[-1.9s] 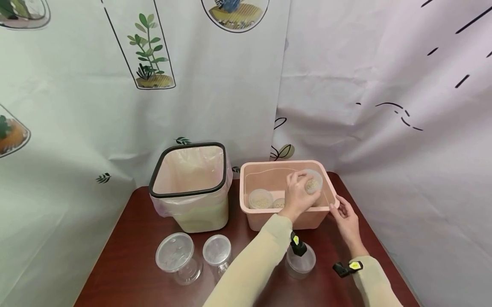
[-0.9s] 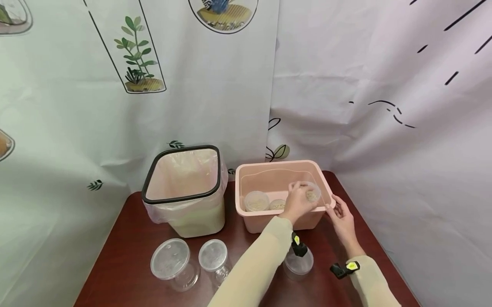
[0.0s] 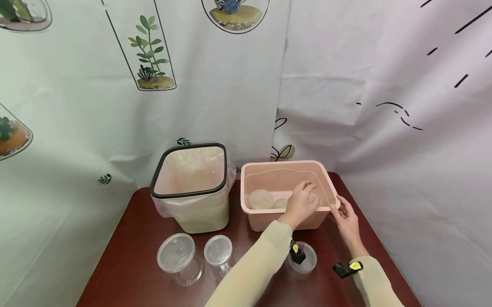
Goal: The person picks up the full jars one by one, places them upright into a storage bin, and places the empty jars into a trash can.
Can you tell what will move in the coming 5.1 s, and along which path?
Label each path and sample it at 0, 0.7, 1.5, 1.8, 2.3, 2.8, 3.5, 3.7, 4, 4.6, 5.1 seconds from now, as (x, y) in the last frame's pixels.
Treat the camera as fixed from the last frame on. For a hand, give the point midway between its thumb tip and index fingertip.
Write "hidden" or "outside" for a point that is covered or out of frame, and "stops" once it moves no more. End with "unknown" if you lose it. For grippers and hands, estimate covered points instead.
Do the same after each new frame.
short empty clear jar: (301, 261) (301, 261) (301, 261) (301, 261) (301, 261) (301, 261) (301, 261) (301, 261) (301, 261) (298, 260) (295, 249)
left hand: (317, 193) (315, 194) (270, 184) (247, 181) (203, 178) (179, 184) (158, 189) (158, 189) (159, 192) stops
right hand: (335, 202) (341, 202) (329, 211) (321, 220) (311, 238) (303, 253) (301, 265) (302, 266) (301, 268) (298, 266) (294, 256)

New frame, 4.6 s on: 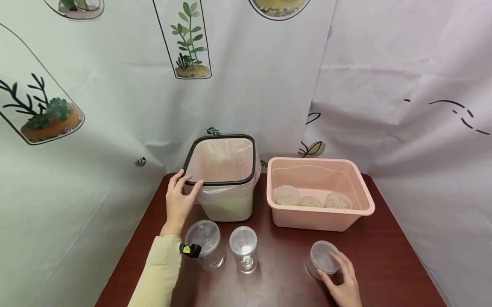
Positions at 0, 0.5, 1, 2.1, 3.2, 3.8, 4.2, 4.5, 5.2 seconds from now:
short empty clear jar: (323, 260) (322, 250) (313, 224) (283, 187) (246, 164) (235, 160) (230, 165) (226, 170) hidden
right hand: (325, 268) (324, 257) (317, 233) (285, 194) (244, 169) (231, 164) (224, 166) (220, 171) (222, 167)

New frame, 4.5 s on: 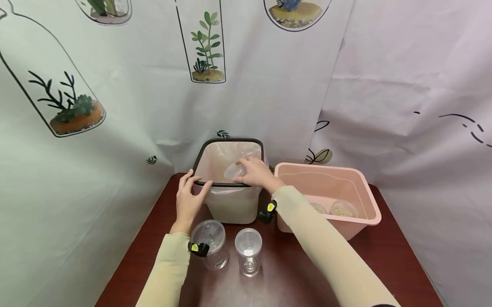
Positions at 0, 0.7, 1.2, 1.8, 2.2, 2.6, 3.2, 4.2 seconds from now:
right hand: (230, 172) (233, 169) (238, 169) (243, 184) (249, 203) (254, 225) (250, 245) (248, 252)

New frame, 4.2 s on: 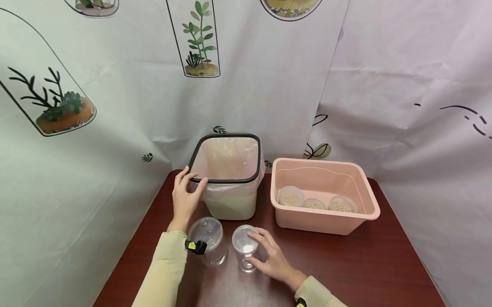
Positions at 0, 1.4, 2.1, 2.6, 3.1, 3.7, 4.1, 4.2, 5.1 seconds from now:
tall narrow empty clear jar: (246, 247) (254, 194) (262, 159) (253, 150) (244, 151) (235, 156) (232, 159) (231, 161) hidden
right hand: (244, 250) (259, 195) (268, 161) (257, 150) (243, 149) (230, 154) (228, 159) stops

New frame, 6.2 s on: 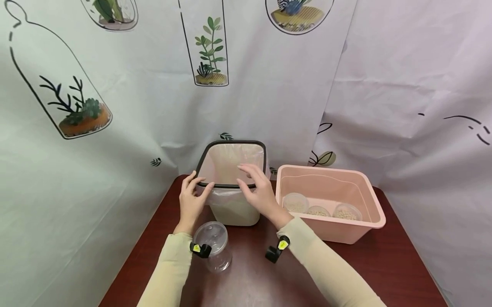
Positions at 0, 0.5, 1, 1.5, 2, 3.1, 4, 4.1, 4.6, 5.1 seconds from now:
large wide empty clear jar: (214, 246) (214, 246) (214, 246) (214, 246) (214, 245) (217, 245) (226, 236) (226, 233) (231, 218) (240, 202)
left hand: (204, 184) (204, 184) (204, 183) (198, 184) (191, 190) (178, 195) (183, 191) (184, 190) (191, 184) (200, 179)
right hand: (234, 175) (227, 207) (221, 231) (220, 239) (214, 246) (213, 250) (226, 242) (227, 239) (232, 225) (243, 210)

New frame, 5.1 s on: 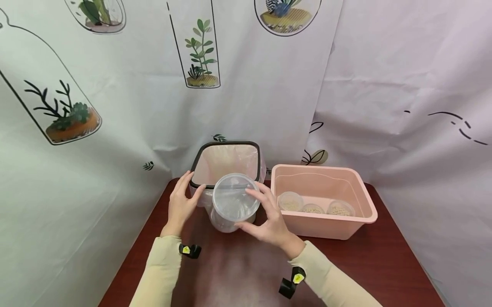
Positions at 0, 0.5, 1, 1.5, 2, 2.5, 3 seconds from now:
large wide empty clear jar: (234, 202) (243, 170) (245, 156) (237, 156) (229, 163) (228, 170) (228, 167)
right hand: (237, 210) (249, 178) (246, 162) (236, 160) (227, 164) (226, 171) (228, 168)

